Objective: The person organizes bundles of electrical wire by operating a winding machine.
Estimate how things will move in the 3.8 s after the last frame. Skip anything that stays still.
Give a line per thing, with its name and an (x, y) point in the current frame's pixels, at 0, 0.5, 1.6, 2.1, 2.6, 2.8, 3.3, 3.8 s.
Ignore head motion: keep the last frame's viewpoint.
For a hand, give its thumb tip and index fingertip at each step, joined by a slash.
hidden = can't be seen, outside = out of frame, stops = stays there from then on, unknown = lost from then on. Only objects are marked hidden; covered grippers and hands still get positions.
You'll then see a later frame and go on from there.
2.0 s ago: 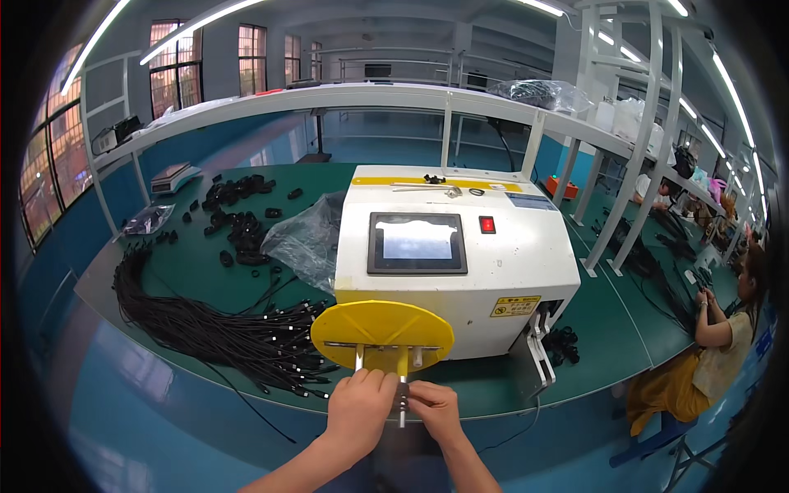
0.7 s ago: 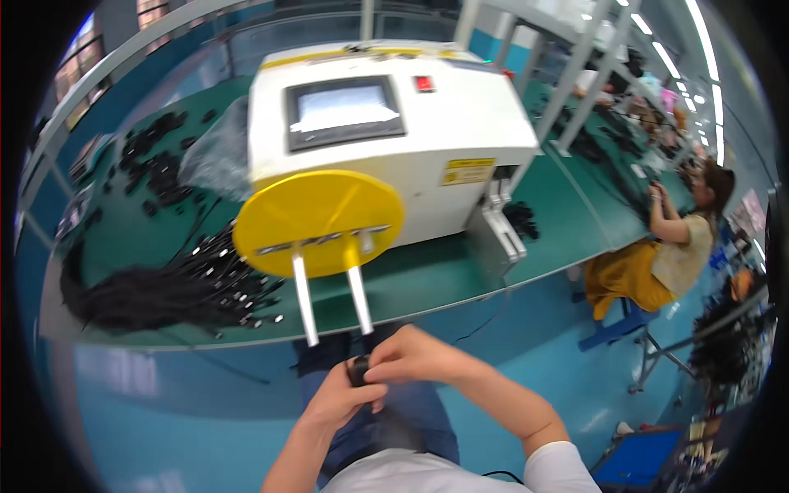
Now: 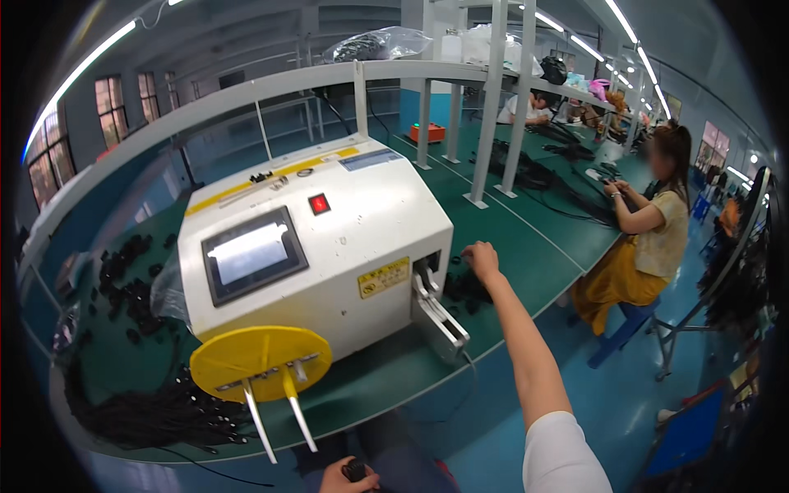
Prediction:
coiled black cable: (354, 470) (362, 465) (376, 469) (376, 441) (360, 438) (352, 440) (352, 440) (356, 445)
small black band: hidden (462, 254) (463, 273) (404, 424) (408, 421) (492, 304) (438, 376) (372, 445)
left hand: (367, 469)/(362, 468) (386, 469)/(378, 468) (393, 475)/(386, 473) (403, 440)/(388, 438) (378, 434)/(362, 437) (372, 439)/(356, 442) (368, 443)/(353, 443) (371, 448)/(355, 446)
right hand: (467, 260)/(464, 255) (465, 252)/(466, 252) (469, 265)/(468, 265) (412, 426)/(408, 421) (417, 426)/(414, 424) (492, 313)/(495, 308) (495, 295)/(485, 299) (379, 451)/(376, 442)

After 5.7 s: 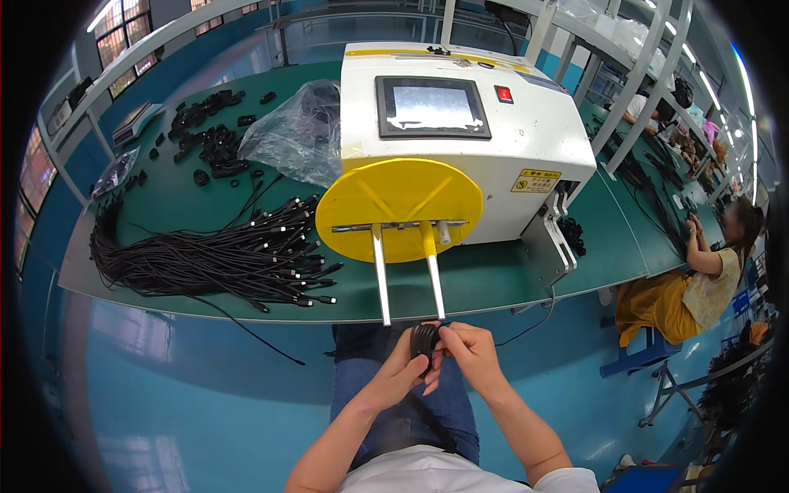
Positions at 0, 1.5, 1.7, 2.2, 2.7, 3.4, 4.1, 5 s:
coiled black cable: (424, 343) hidden hidden (411, 374) (405, 363) (393, 353) (398, 348) (402, 345)
left hand: (426, 353)/(436, 326) (431, 370)/(431, 349) (432, 369)/(429, 348) (423, 362)/(431, 366) (414, 358)/(416, 351) (369, 332)/(389, 323) (383, 338)/(385, 313) (392, 344)/(388, 323)
right hand: (441, 333)/(436, 350) (418, 357)/(404, 342) (423, 354)/(411, 336) (420, 358)/(402, 343) (435, 342)/(426, 321) (398, 374)/(404, 333) (411, 366)/(403, 340) (404, 370)/(416, 325)

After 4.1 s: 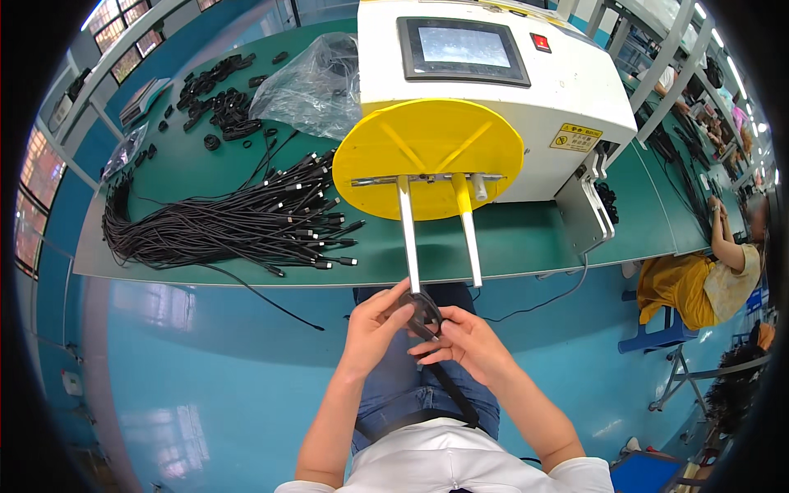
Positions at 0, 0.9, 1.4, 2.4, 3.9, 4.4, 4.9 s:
coiled black cable: (423, 316) (428, 313) (431, 312) (427, 308) (428, 310) (385, 316) (402, 327)
left hand: (407, 305)/(410, 278) (417, 312)/(414, 288) (417, 326)/(413, 326) (422, 321)/(412, 283) (414, 315)/(410, 279) (349, 292)/(382, 265) (380, 305)/(406, 291)
right hand: (436, 336)/(428, 307) (429, 341)/(444, 291) (431, 343)/(442, 291) (440, 330)/(436, 307) (430, 336)/(429, 321) (439, 323)/(438, 303) (403, 335)/(403, 306)

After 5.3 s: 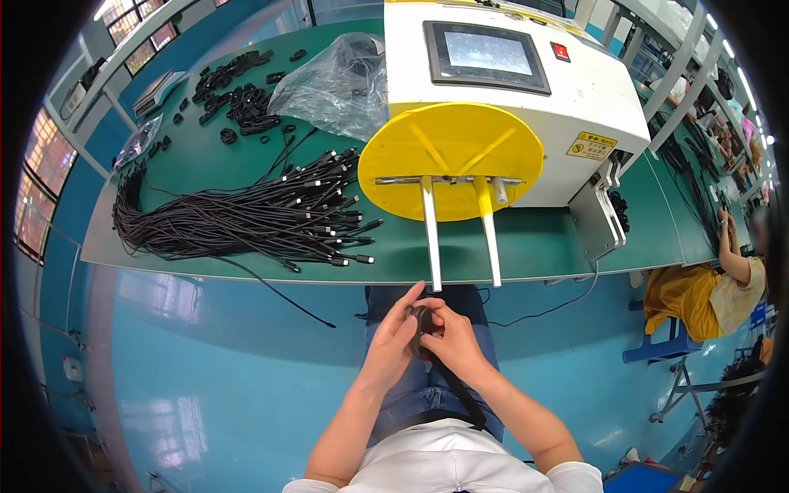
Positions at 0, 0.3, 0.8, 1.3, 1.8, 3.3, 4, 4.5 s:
coiled black cable: (420, 328) (417, 326) (420, 329) (417, 318) (383, 322) (366, 308) (365, 308) (374, 303)
left hand: (413, 314)/(420, 286) (427, 331)/(421, 296) (429, 340)/(421, 301) (420, 353)/(395, 288) (377, 319)/(385, 284) (348, 283)/(370, 278) (342, 279)/(364, 277) (373, 291)/(378, 276)
right hand: (420, 337)/(418, 308) (442, 330)/(430, 302) (434, 329)/(423, 311) (439, 315)/(440, 292) (417, 303)/(413, 277) (386, 301)/(367, 279) (382, 319)/(380, 294) (383, 318)/(383, 313)

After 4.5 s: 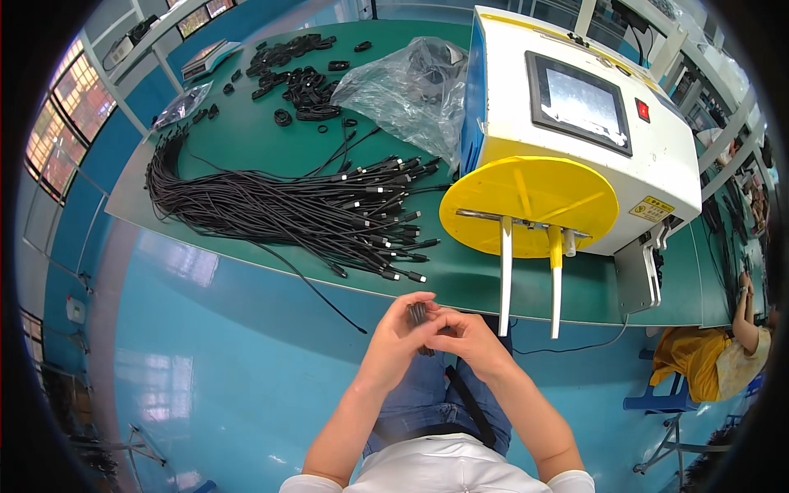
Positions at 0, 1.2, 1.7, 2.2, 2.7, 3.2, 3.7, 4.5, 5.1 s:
coiled black cable: (420, 324) (386, 286) (295, 117) hidden hidden hidden hidden hidden hidden
long black cable: hidden hidden hidden hidden hidden (327, 207) (297, 227) (315, 260) (419, 300)
left hand: (423, 313)/(429, 298) (378, 283)/(374, 253) (305, 119)/(288, 117) (359, 193)/(358, 181) (358, 197)/(355, 185) (355, 190)/(354, 186) (322, 213)/(319, 206) (335, 257)/(339, 246) (495, 338)/(533, 310)
right hand: (426, 340)/(426, 334) (471, 293)/(463, 289) (463, 300)/(456, 293) (470, 300)/(463, 292) (470, 296)/(464, 288) (469, 298)/(463, 290) (473, 297)/(466, 290) (459, 310)/(455, 289) (595, 396)/(624, 355)

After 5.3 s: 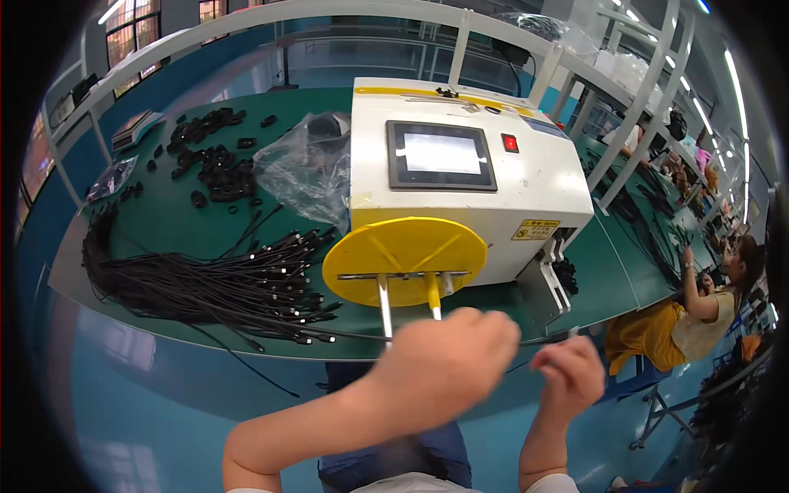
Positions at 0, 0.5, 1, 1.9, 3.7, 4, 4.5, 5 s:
long black cable: (370, 336) (386, 281) (375, 264) (350, 294) hidden (315, 298) (361, 333) (409, 341)
left hand: (481, 363)/(505, 333) (388, 293)/(391, 279) (347, 271)/(351, 267) (320, 308)/(326, 312) unknown
right hand: (531, 374)/(555, 341) (466, 321)/(465, 310) (434, 299)/(438, 295) (448, 302)/(452, 296) (452, 330)/(451, 328) stops

